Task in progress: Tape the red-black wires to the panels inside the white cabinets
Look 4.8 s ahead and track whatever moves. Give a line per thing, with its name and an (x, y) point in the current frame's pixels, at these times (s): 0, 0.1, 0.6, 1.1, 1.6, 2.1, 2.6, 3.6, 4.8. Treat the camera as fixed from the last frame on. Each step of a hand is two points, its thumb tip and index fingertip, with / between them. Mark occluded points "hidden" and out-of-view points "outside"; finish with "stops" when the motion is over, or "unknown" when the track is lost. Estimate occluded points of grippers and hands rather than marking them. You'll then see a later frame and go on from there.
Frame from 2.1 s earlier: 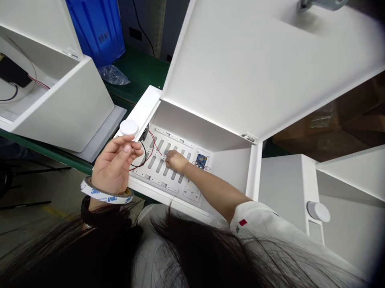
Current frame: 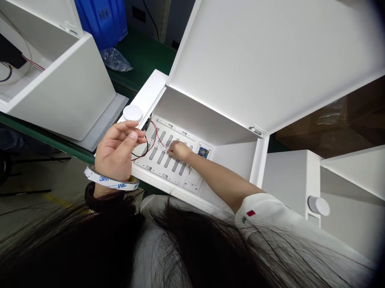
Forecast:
small white tape backing strip: (168, 150) (168, 150) (167, 149) (166, 150) (177, 135) (152, 137) (144, 132) stops
left hand: (138, 132)/(139, 124) (137, 131)/(139, 124) (138, 131)/(139, 124) (137, 131)/(139, 124) (142, 134)/(140, 122) (156, 137)/(157, 140) (150, 135)/(153, 127) stops
right hand: (170, 152)/(171, 155) (170, 152)/(171, 156) (169, 154)/(169, 153) (167, 153)/(168, 154) (178, 136)/(179, 136) (158, 132)/(158, 134) (188, 155)/(185, 155) stops

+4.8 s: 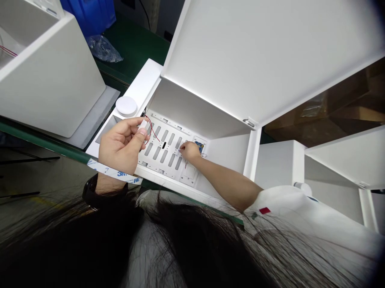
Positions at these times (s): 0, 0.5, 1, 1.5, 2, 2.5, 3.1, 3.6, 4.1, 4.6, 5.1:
red-black wires: (154, 134) (154, 134) (154, 134) (154, 134) (154, 134) (154, 134) (154, 134) (146, 126) (148, 127) stops
small white tape backing strip: (143, 125) (143, 125) (144, 126) (156, 137) (145, 128) (139, 129) (121, 121) (121, 120) (124, 120) stops
small white tape backing strip: (179, 151) (179, 151) (179, 150) (162, 137) (149, 128) (143, 127) (129, 123) hidden hidden hidden hidden
left hand: (148, 127)/(149, 119) (148, 128)/(150, 119) (149, 128)/(151, 123) (162, 138)/(160, 136) (148, 128)/(150, 121) (145, 125)/(151, 126) (133, 120)/(136, 121) (130, 117)/(137, 122) (132, 116)/(138, 123) (131, 118)/(138, 124) (131, 120)/(138, 123)
right hand: (181, 150)/(180, 150) (183, 150)/(180, 151) (189, 155)/(187, 157) (166, 137)/(168, 139) (182, 148)/(186, 146) unknown

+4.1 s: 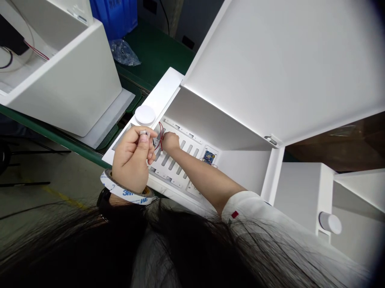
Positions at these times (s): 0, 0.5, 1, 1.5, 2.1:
red-black wires: (162, 136) (162, 136) (163, 136) (162, 135) (172, 141)
right hand: (164, 140)/(164, 141) (162, 139)/(163, 139) (163, 141)/(161, 139) (164, 140)/(161, 142) (186, 149)/(184, 148)

